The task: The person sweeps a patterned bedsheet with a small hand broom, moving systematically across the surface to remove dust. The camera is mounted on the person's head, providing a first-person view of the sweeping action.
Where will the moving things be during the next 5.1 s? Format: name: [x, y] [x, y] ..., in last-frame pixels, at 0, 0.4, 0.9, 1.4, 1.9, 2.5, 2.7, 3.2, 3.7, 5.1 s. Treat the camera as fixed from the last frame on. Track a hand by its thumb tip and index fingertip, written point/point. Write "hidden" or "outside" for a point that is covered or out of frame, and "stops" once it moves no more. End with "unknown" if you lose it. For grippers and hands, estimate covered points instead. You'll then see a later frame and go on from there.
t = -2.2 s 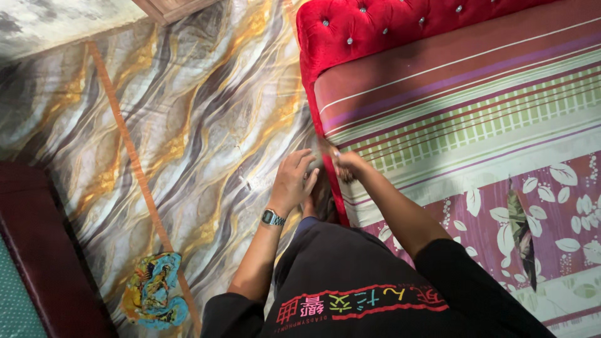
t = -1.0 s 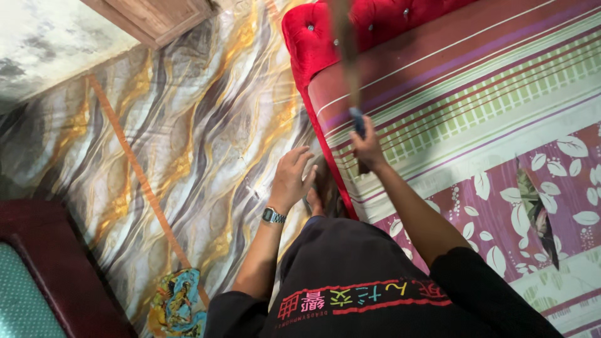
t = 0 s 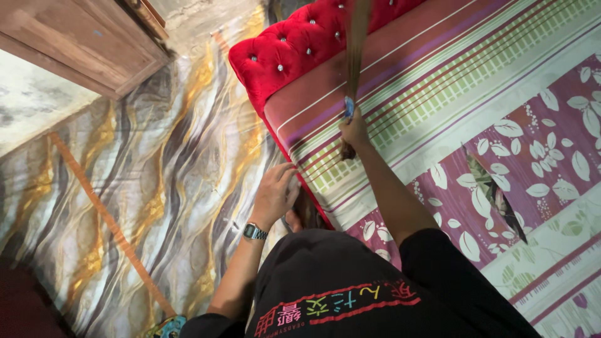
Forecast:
stick hand broom with blue band: [354, 68] [258, 135] [304, 108] [344, 78] [255, 164] [297, 105] [272, 112] [297, 118] [370, 80] [283, 112]
left hand: [298, 185]/[295, 171] [301, 184]/[301, 167] [312, 180]/[312, 163] [346, 162]/[354, 145] [349, 165]/[354, 147] [326, 166]/[325, 146] [325, 166]/[325, 147] [321, 166]/[322, 146] [344, 165]/[349, 146] [309, 161]/[308, 157]
right hand: [342, 123]/[351, 109] [324, 181]/[312, 160] [332, 171]/[329, 149] [349, 134]/[353, 122] [317, 184]/[310, 169] [336, 143]/[326, 128] [332, 149]/[323, 133] [339, 166]/[334, 151] [361, 137]/[369, 126] [317, 207]/[322, 179]

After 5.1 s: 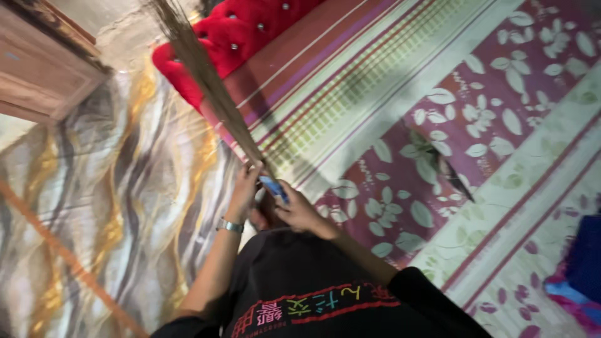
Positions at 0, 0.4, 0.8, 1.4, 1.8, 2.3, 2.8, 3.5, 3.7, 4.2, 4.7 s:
stick hand broom with blue band: [228, 115] [255, 121] [281, 117] [268, 90] [254, 111] [317, 104] [448, 126] [392, 96] [427, 115] [278, 159] [381, 115]
left hand: [260, 162]/[262, 159] [299, 154]/[296, 164] [313, 154]/[306, 163] [304, 155]/[303, 155] [287, 151]/[278, 162] [338, 178]/[323, 153] [342, 186]/[333, 159] [337, 173]/[327, 150] [326, 177]/[316, 155] [325, 173]/[316, 151] [321, 177]/[311, 155]
right hand: [276, 208]/[278, 180] [312, 222]/[321, 216] [313, 227]/[319, 219] [301, 220]/[308, 212] [291, 237]/[295, 227] [334, 188]/[342, 175] [411, 160]/[416, 158] [381, 155]/[385, 141] [391, 147]/[397, 136] [341, 192]/[331, 182] [366, 160]/[371, 155]

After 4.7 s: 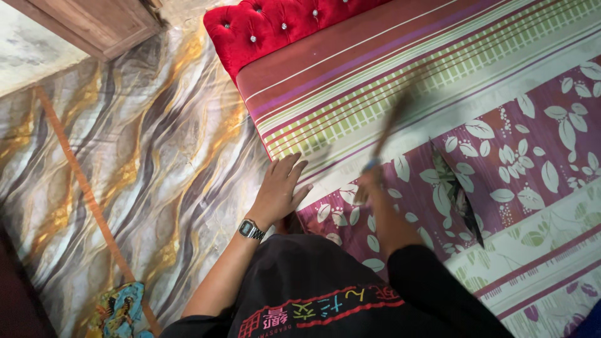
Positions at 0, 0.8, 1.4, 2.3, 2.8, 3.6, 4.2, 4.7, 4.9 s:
stick hand broom with blue band: [390, 127] [449, 147] [324, 139] [341, 133] [397, 139] [425, 127] [399, 123] [320, 152] [290, 159]
left hand: [310, 187]/[305, 162] [317, 190]/[313, 165] [332, 190]/[332, 164] [353, 191]/[357, 164] [354, 189]/[355, 165] [339, 186]/[337, 161] [345, 188]/[344, 165] [345, 193]/[346, 166] [346, 197]/[351, 172]
right hand: [364, 169]/[371, 166] [398, 157]/[409, 158] [346, 193]/[347, 182] [352, 198]/[356, 183] [379, 176]/[396, 166] [387, 164]/[392, 155] [385, 179]/[390, 166] [348, 214]/[350, 198] [342, 216]/[342, 199]

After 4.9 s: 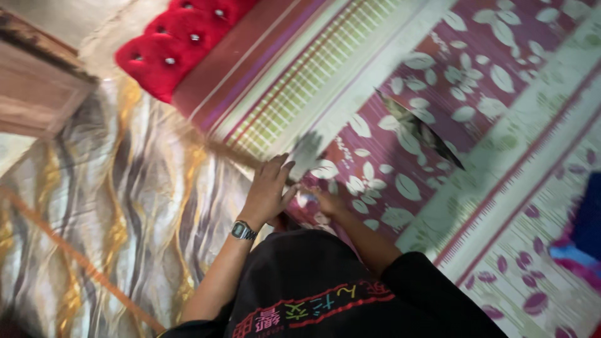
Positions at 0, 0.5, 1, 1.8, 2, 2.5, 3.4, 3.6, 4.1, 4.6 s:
stick hand broom with blue band: [252, 162] [422, 138] [251, 178] [355, 157] [361, 161] [456, 187] [424, 162] [477, 191] [282, 191] [450, 187]
left hand: [296, 188]/[292, 162] [303, 200]/[298, 176] [305, 207]/[302, 182] [280, 210]/[281, 187] [286, 207]/[286, 183] [318, 210]/[318, 186] [321, 216]/[317, 191] [317, 219]/[312, 195] [322, 218]/[318, 191] [317, 217]/[311, 193]
right hand: [321, 200]/[315, 183] [381, 173]/[393, 164] [314, 217]/[311, 204] [339, 222]/[351, 211] [342, 225]/[352, 219] [414, 215]/[441, 214] [404, 207]/[420, 192] [418, 206]/[430, 209] [346, 237]/[341, 225] [404, 209]/[413, 208]

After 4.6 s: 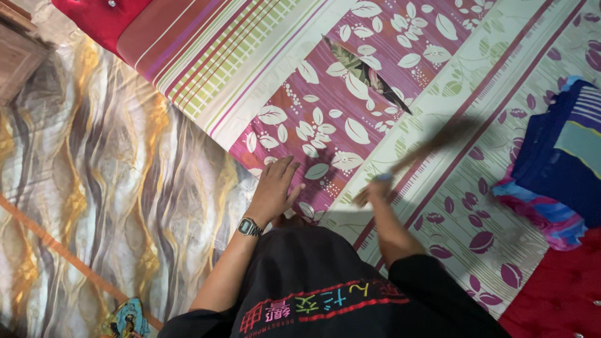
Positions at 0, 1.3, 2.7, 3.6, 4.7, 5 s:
stick hand broom with blue band: [418, 153] [258, 145] [437, 134] [428, 125] [417, 136] [243, 151]
left hand: [303, 186]/[296, 162] [307, 181]/[303, 158] [286, 182]/[279, 160] [282, 181]/[275, 156] [282, 185]/[275, 162] [290, 182]/[283, 158]
right hand: [375, 175]/[383, 173] [319, 204]/[316, 187] [386, 144]/[399, 145] [377, 144]/[394, 136] [379, 152]/[386, 149] [308, 196]/[302, 182]

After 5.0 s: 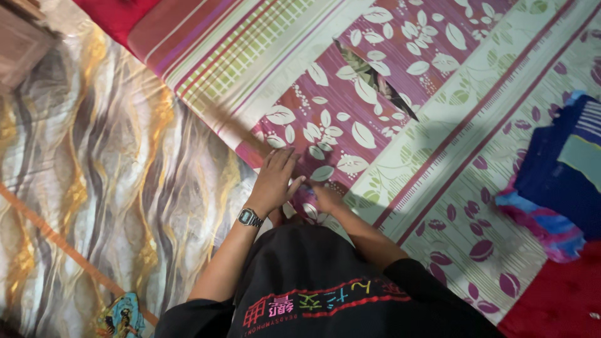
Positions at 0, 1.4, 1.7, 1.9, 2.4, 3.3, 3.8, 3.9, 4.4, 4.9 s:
stick hand broom with blue band: [254, 145] [445, 136] [365, 125] [271, 141] [356, 127] [426, 177] [462, 194] [439, 188] [343, 173] [413, 170]
left hand: [303, 178]/[297, 153] [313, 186]/[313, 161] [315, 184]/[313, 159] [327, 183]/[326, 158] [355, 188]/[359, 163] [413, 220]/[418, 198] [401, 220]/[405, 198] [395, 219]/[399, 197] [378, 216]/[379, 194] [371, 209]/[373, 184]
right hand: [316, 193]/[310, 179] [399, 161]/[416, 160] [354, 181]/[358, 171] [321, 202]/[316, 181] [356, 197]/[369, 175] [393, 237]/[408, 226] [415, 232]/[430, 226] [397, 231]/[409, 219] [382, 242]/[374, 222] [393, 227]/[399, 217]

